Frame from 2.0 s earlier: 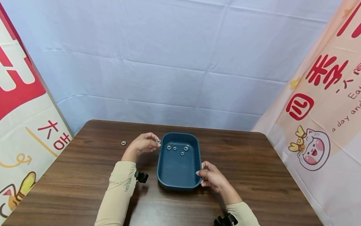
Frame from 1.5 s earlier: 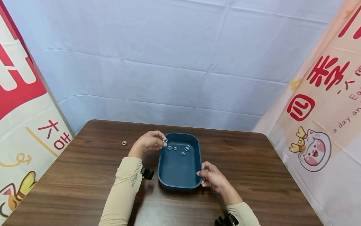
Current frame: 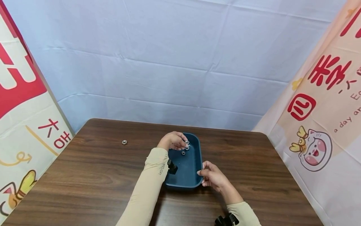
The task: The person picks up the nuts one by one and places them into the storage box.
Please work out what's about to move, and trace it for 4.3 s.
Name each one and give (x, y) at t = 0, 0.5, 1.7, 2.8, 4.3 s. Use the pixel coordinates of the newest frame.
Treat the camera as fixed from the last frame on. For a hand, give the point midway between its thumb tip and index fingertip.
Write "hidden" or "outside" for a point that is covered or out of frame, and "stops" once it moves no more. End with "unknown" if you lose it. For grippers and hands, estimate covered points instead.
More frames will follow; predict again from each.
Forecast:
silver hex nut: (187, 143) (189, 149) (192, 158) stops
left hand: (192, 143) (193, 149) (195, 159) (194, 158) (169, 147)

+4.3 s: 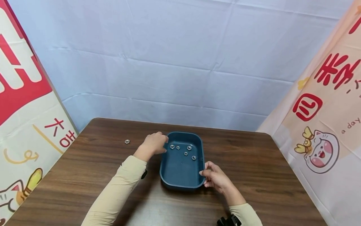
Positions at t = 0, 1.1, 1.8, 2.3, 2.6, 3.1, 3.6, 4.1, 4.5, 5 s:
left hand: (171, 146) (151, 147) (142, 146) (135, 146) (133, 143) stops

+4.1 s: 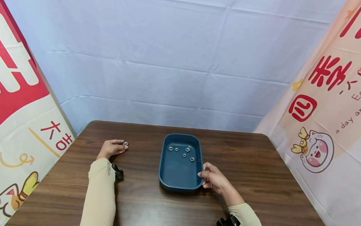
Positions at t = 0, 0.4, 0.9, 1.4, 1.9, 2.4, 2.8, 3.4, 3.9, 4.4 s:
silver hex nut: (126, 144) (126, 144) (126, 144) (127, 145) (126, 146) (126, 147) (126, 149) (134, 148) (141, 147) (147, 145)
left hand: (130, 144) (130, 144) (131, 145) (131, 145) (130, 147) (131, 148) (131, 150) (138, 150) (145, 147) (151, 146)

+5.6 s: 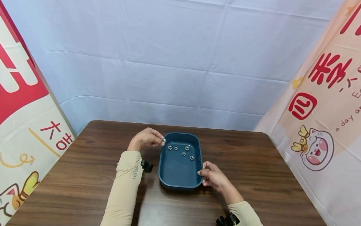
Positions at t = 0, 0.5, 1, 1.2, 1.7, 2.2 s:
silver hex nut: (164, 141) (172, 143) (179, 144) (180, 145) (178, 154) hidden
left hand: (168, 142) (176, 143) (183, 144) (184, 146) (182, 153) (181, 158)

